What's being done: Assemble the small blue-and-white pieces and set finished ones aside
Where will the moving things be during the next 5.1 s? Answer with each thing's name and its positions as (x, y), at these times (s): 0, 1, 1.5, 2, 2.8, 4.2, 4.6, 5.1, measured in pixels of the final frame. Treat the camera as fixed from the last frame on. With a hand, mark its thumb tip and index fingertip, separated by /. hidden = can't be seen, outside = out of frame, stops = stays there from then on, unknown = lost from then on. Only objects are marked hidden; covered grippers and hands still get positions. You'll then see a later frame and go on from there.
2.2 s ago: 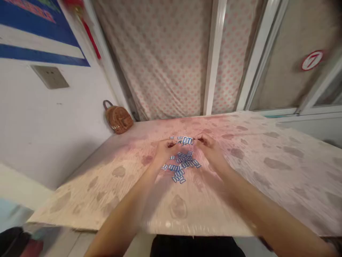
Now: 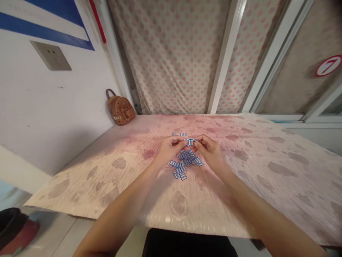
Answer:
left hand: (189, 142)/(188, 143) (163, 146)/(160, 145) (183, 152)/(180, 150) (181, 159)/(179, 155) (188, 146)/(185, 145) (191, 144)/(191, 147) stops

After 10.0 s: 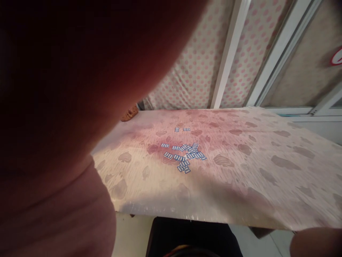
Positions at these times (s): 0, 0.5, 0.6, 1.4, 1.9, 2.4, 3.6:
stack of blue-and-white labels: hidden hidden (216, 111) (203, 126) (194, 134) stops
blue-and-white label piece: (168, 156) (168, 156) (169, 154) (182, 129) (190, 133) hidden hidden

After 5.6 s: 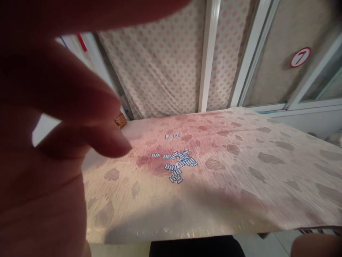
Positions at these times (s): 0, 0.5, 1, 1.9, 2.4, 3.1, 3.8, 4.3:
stack of blue-and-white labels: hidden hidden hidden (189, 130) (186, 138) stops

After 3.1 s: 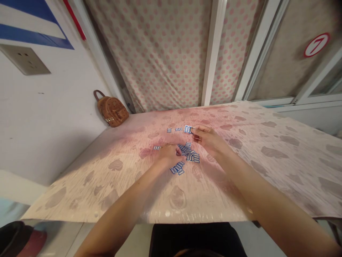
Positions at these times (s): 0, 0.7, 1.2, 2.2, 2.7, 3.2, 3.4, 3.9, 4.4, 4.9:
stack of blue-and-white labels: (189, 129) (189, 128) (190, 128) (191, 128) (191, 128) (191, 128) (190, 129) (185, 133) (182, 136) (181, 137)
blue-and-white label piece: hidden hidden hidden hidden hidden hidden (175, 146) (178, 136) (178, 136) (178, 132)
left hand: (185, 158)/(180, 156) (176, 151)/(177, 152) (176, 157)/(175, 156) (160, 155)/(159, 154) (181, 159)/(184, 152) (177, 150)/(180, 151) (177, 145)/(179, 145) (178, 137)/(177, 136) (178, 137)/(179, 136) (177, 134)/(178, 134)
right hand: (190, 129)/(193, 132) (191, 128)/(194, 131) (192, 128)/(195, 131) (192, 128)/(195, 131) (192, 127)/(195, 131) (193, 128)/(195, 130) (192, 129)/(194, 132) (188, 133)/(188, 135) (186, 135)/(185, 137) (185, 135)/(185, 138)

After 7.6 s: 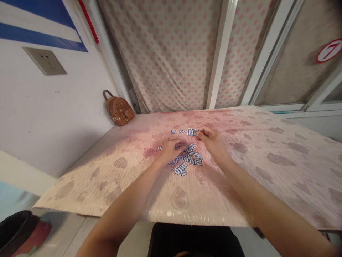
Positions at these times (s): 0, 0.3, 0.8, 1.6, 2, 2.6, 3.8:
blue-and-white label piece: hidden (182, 149) (181, 144) (185, 134) (182, 132) hidden hidden
left hand: (185, 147)/(187, 144) (188, 152)/(186, 149) (185, 145)/(185, 144) (184, 134)/(184, 134) (182, 132)/(183, 133) (184, 132)/(186, 132) (185, 134)/(186, 134)
right hand: (196, 132)/(195, 134) (197, 131)/(195, 133) (198, 131)/(197, 132) (200, 129)/(199, 131) (191, 135)/(189, 135) (193, 134)/(190, 134) (189, 139)/(186, 126)

